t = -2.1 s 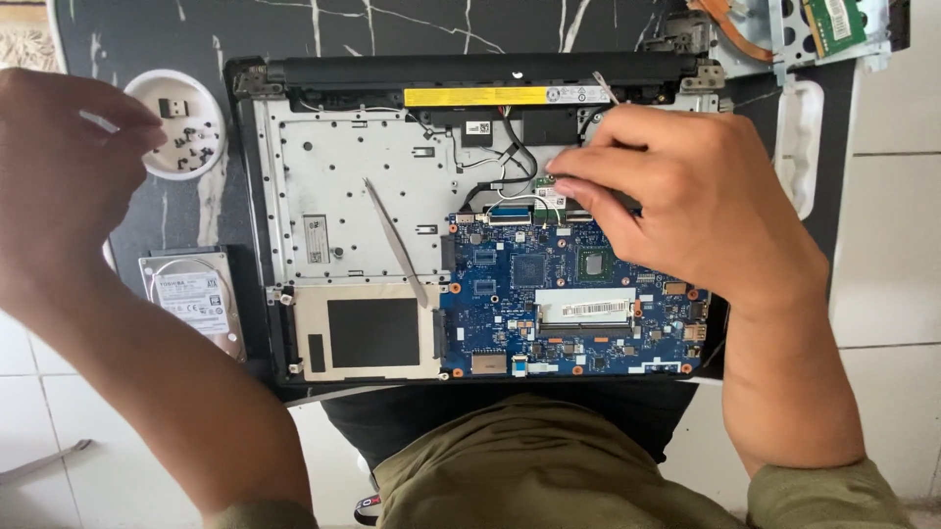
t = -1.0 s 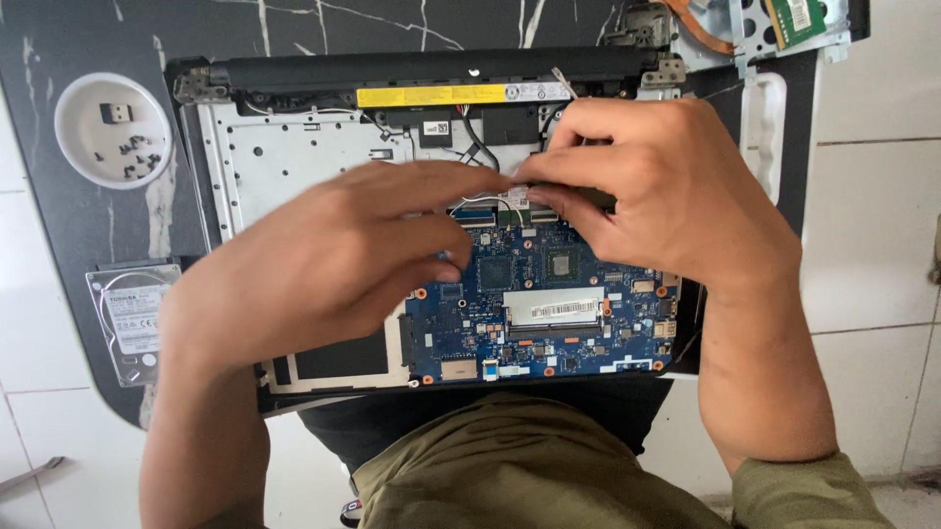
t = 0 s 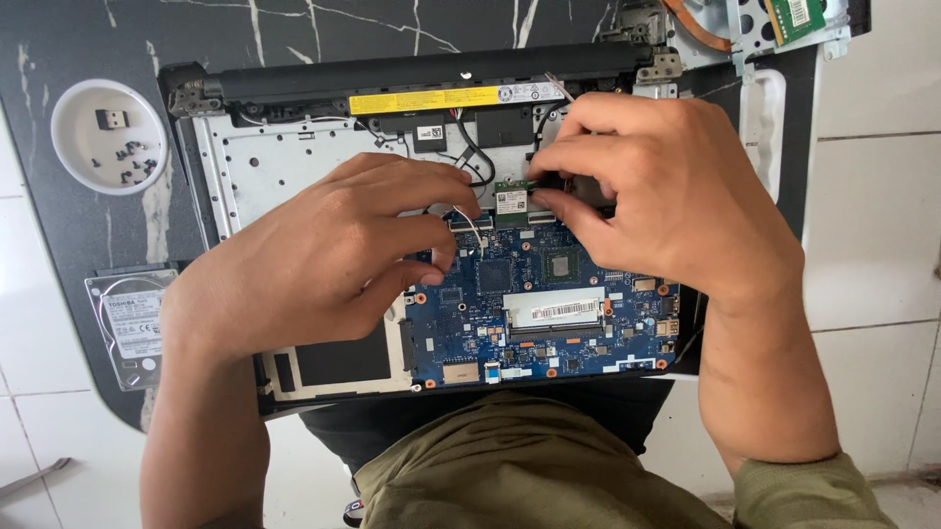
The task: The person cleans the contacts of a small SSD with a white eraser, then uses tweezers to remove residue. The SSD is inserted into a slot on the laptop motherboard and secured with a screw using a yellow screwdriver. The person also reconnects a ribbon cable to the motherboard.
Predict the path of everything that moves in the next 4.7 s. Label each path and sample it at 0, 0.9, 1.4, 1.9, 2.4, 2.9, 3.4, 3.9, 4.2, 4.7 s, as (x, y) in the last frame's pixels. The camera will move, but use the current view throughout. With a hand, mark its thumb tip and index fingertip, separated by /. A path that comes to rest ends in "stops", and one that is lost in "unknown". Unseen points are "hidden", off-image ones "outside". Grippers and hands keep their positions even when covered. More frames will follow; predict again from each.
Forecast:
yellow screwdriver: hidden hidden hidden (714, 243) (714, 243) (714, 243) (765, 221) hidden hidden hidden
tiny black screw: hidden hidden hidden (445, 189) (378, 140) (390, 162) (421, 173) (459, 215) (461, 225) (458, 213)
thin white antenna wire: (466, 217) (496, 211) stops
left hand: (427, 257)/(426, 273) (425, 263)/(415, 286) (449, 243)/(442, 253) (441, 194)/(420, 163) (380, 145)/(336, 113) (391, 159)/(359, 137) (403, 154)/(420, 163) (456, 229)/(447, 201) (458, 230)/(446, 194) (456, 219)/(443, 193)
right hand: (532, 191)/(536, 179) (599, 178)/(579, 190) (551, 126)/(544, 134) (600, 139)/(625, 124) (420, 262)/(428, 247) (730, 195)/(767, 196) (747, 173)/(781, 189) (765, 200)/(757, 189) (739, 205)/(738, 213) (639, 277)/(715, 267)

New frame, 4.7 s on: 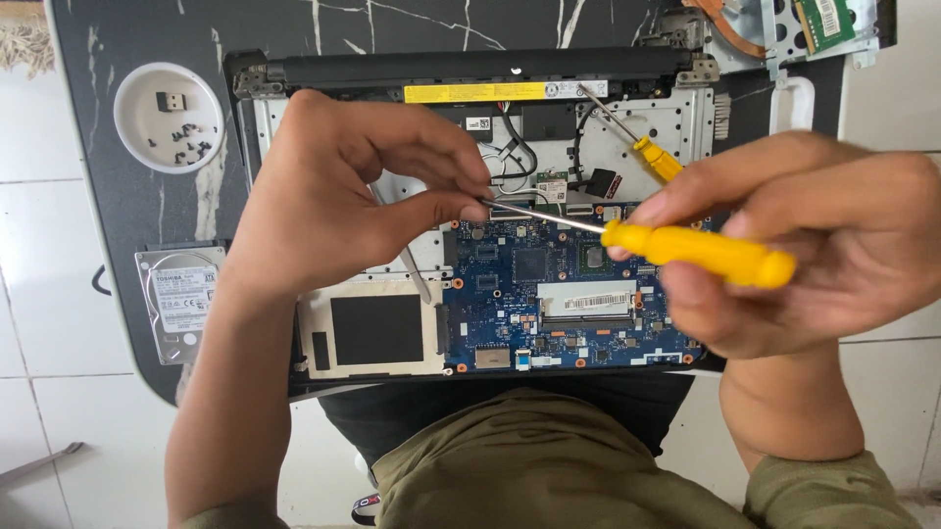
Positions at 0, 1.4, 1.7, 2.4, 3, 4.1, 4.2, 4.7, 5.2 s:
yellow screwdriver: (654, 242) (670, 181) (670, 182) (652, 189) (625, 207) (621, 176) (643, 151) (627, 147) (635, 144)
left hand: (486, 209)/(477, 183) (525, 196)/(556, 149) (531, 198)/(554, 145) (528, 199)/(554, 135) (527, 208)/(550, 128) (551, 246)/(532, 194) (560, 248)/(533, 193) (539, 219)/(538, 179) (549, 231)/(538, 176)
right hand: (662, 268)/(735, 260) (581, 206)/(587, 160) (584, 204)/(589, 161) (573, 211)/(581, 169) (547, 213)/(583, 175) (562, 153)/(572, 108) (561, 131)/(580, 89) (529, 146)/(562, 96) (538, 134)/(554, 97)

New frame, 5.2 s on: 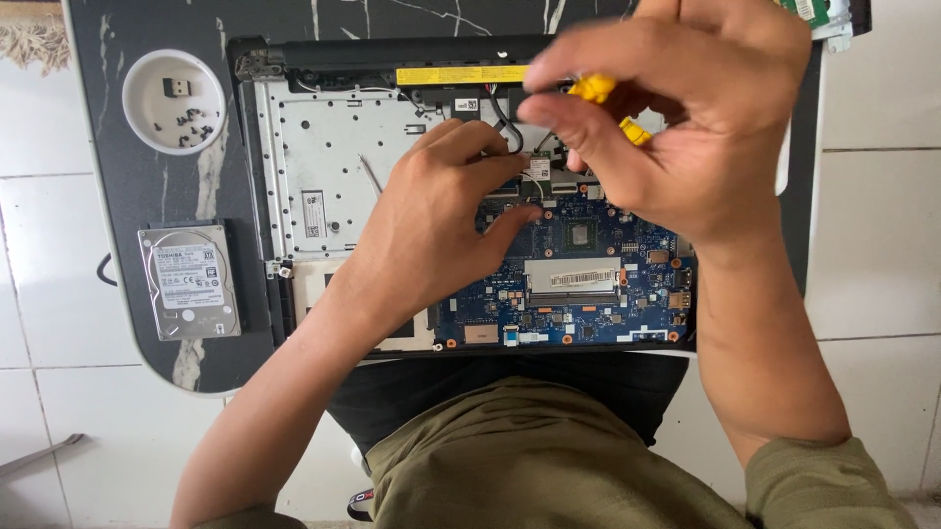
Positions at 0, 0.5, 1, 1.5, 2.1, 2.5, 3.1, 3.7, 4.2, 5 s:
yellow screwdriver: (588, 93) (587, 85) (579, 95) (584, 74) (571, 106) (575, 93) (573, 103) (548, 118) (565, 109) (561, 88)
right hand: (518, 107)/(534, 75) (536, 90)/(541, 83) (520, 111)/(543, 104) (533, 80)/(563, 59) (529, 137)/(534, 95) (522, 108)/(541, 85) (525, 129)/(544, 105) (561, 99)/(518, 89) (524, 117)/(567, 95) (489, 126)/(536, 82)

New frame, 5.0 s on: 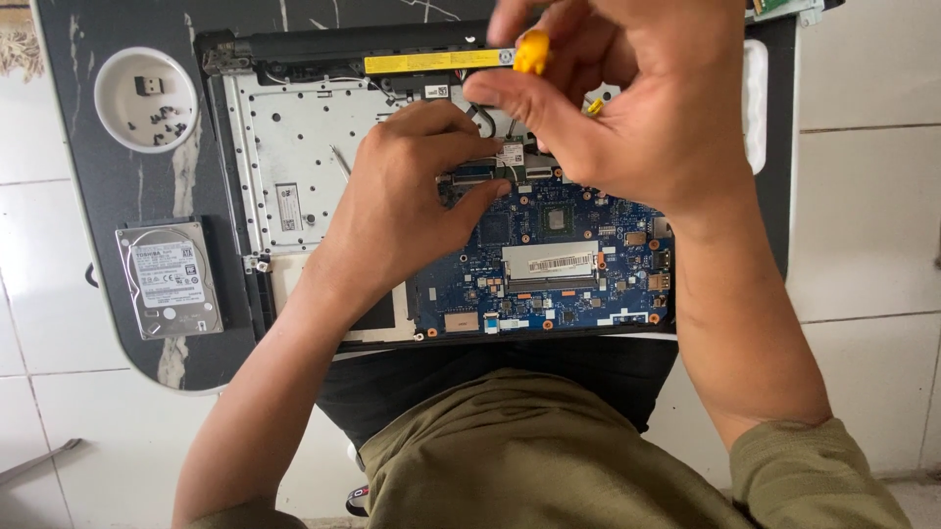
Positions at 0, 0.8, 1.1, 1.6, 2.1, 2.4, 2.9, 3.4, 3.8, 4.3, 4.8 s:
yellow screwdriver: (529, 59) (532, 66) (516, 85) (519, 58) (536, 53) (514, 75) (506, 107) (495, 120) (502, 86) (522, 61) (525, 57)
left hand: (505, 186)/(500, 150) (504, 186)/(492, 150) (505, 184)/(495, 148) (503, 182)/(496, 146) (499, 184)/(488, 153) (500, 182)/(484, 157) (497, 182)/(483, 152) (491, 177)/(482, 134) (494, 175)/(488, 124) (493, 179)/(481, 144) (495, 175)/(481, 143)
right hand: (460, 101)/(504, 53) (488, 109)/(523, 55) (473, 116)/(496, 80) (470, 90)/(481, 66) (488, 83)/(536, 59) (499, 66)/(528, 52) (492, 47)/(585, 66) (487, 59)/(508, 41) (521, 56)/(513, 39) (533, 79)/(525, 64) (503, 89)/(493, 54)

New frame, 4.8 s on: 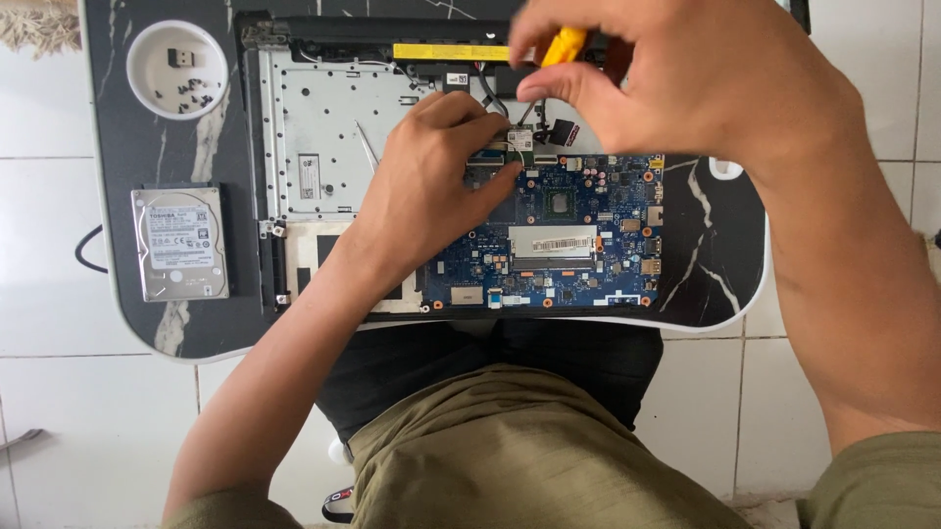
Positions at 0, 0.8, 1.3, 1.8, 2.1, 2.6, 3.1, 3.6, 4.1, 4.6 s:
yellow screwdriver: (559, 53) (549, 53) (547, 71) (544, 61) (549, 60) (561, 51) (556, 65) (608, 54) (812, 165) (729, 63)
left hand: (516, 165)/(505, 135) (514, 171)/(509, 134) (516, 173)/(508, 135) (515, 173)/(503, 138) (516, 170)/(511, 129) (514, 172)/(500, 140) (514, 170)/(507, 135) (521, 186)/(514, 127) (373, 217)/(356, 183) (461, 188)/(454, 158)
right hand: (536, 80)/(530, 49) (493, 97)/(545, 54) (523, 113)/(535, 68) (504, 92)/(544, 64) (507, 91)/(553, 60) (506, 72)/(554, 62) (508, 96)/(558, 55) (598, 16)/(627, 15) (850, 129)/(787, 130) (686, 58)/(678, 98)

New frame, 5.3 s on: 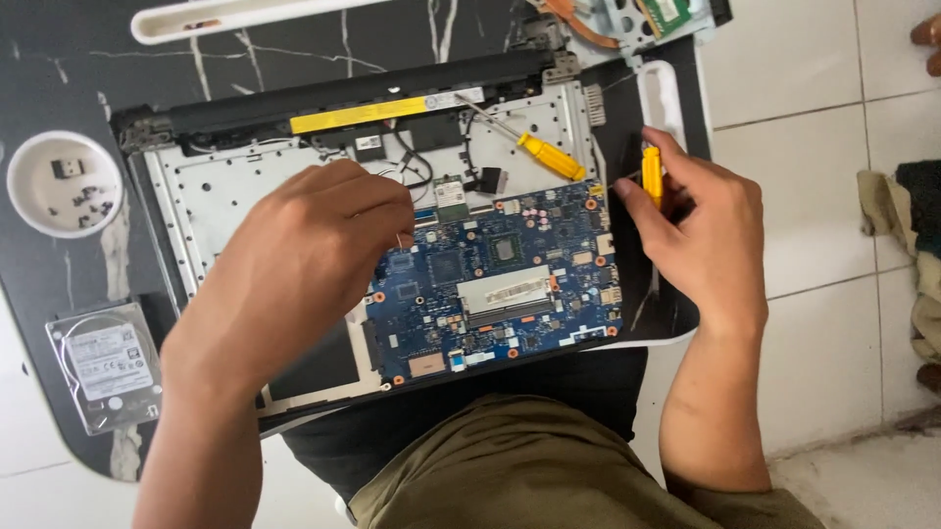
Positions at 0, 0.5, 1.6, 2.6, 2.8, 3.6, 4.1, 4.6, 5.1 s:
yellow screwdriver: (651, 182) (627, 166) (601, 205) (601, 205) (601, 205) (601, 205) (601, 205) (601, 205) hidden
metal tweezers: (276, 282) (276, 282) (285, 292) (603, 89) (556, 116) (465, 199) (467, 158) (473, 163) (520, 82)
thin white antenna wire: (403, 235) (365, 205) (346, 212) (385, 189) (388, 197) (381, 239) (404, 243) (430, 235) (419, 206)
left hand: (385, 220)/(391, 241) (376, 210)/(388, 212) (364, 213)/(372, 203) (397, 193)/(401, 179) (413, 207)/(394, 209) (394, 258)/(397, 243) (404, 255)/(401, 249) (432, 213)/(431, 217) (421, 197)/(440, 185)
right hand: (624, 185)/(638, 136) (635, 182)/(644, 129) (329, 297)/(337, 312) (602, 156)/(608, 108) (579, 159)/(552, 142) (456, 224)/(451, 210) (433, 179)/(426, 168) (438, 181)/(426, 167) (502, 110)/(467, 133)

